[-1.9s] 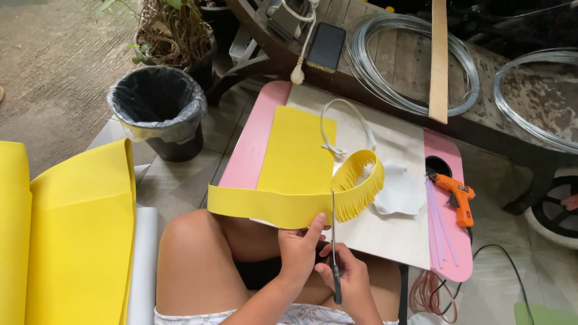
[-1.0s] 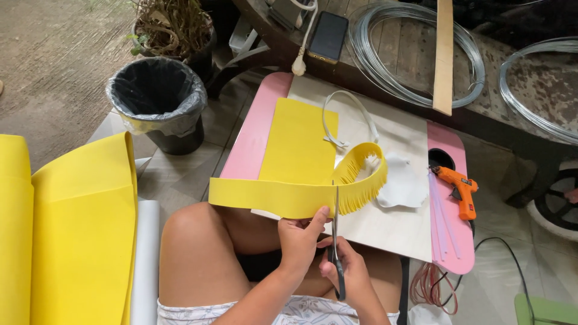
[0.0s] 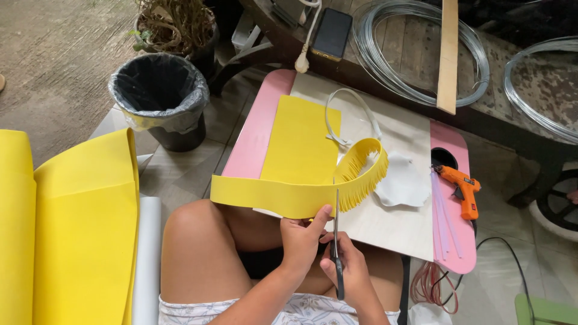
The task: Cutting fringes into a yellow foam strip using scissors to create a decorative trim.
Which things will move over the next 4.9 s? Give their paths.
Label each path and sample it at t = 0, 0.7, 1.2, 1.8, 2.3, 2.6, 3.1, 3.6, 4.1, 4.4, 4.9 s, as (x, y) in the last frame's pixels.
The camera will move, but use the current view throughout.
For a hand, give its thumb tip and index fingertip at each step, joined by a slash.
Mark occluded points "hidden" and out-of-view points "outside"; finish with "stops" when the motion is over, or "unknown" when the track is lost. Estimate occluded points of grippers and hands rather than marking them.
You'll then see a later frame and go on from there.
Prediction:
right hand: (318, 258)/(322, 242) (322, 251)/(326, 243) (322, 263)/(322, 246) (320, 253)/(324, 245) (322, 257)/(323, 243) (320, 254)/(324, 248) (321, 257)/(326, 247) (329, 261)/(325, 242) (330, 258)/(326, 245) (323, 256)/(326, 243) (332, 261)/(324, 243)

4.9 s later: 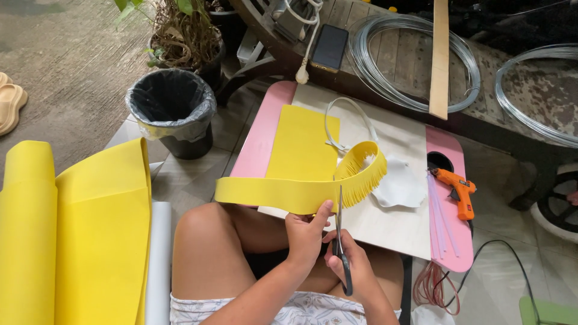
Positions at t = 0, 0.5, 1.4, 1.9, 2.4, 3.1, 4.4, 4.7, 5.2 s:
long yellow foam strip: (315, 195) (314, 197) (372, 244) (368, 255) (316, 239) (306, 217) (314, 213) stops
black-handled scissors: (340, 243) (340, 237) hidden hidden (361, 259) (341, 259) (342, 255) (343, 255) (341, 261)
left hand: (329, 205)/(328, 204) (331, 207)/(330, 206) (348, 231)/(335, 211) (315, 234)/(305, 224) (328, 259)/(327, 253) (326, 227)/(324, 220) (329, 220)/(329, 220) (329, 221)/(327, 218) (326, 217)/(326, 216)

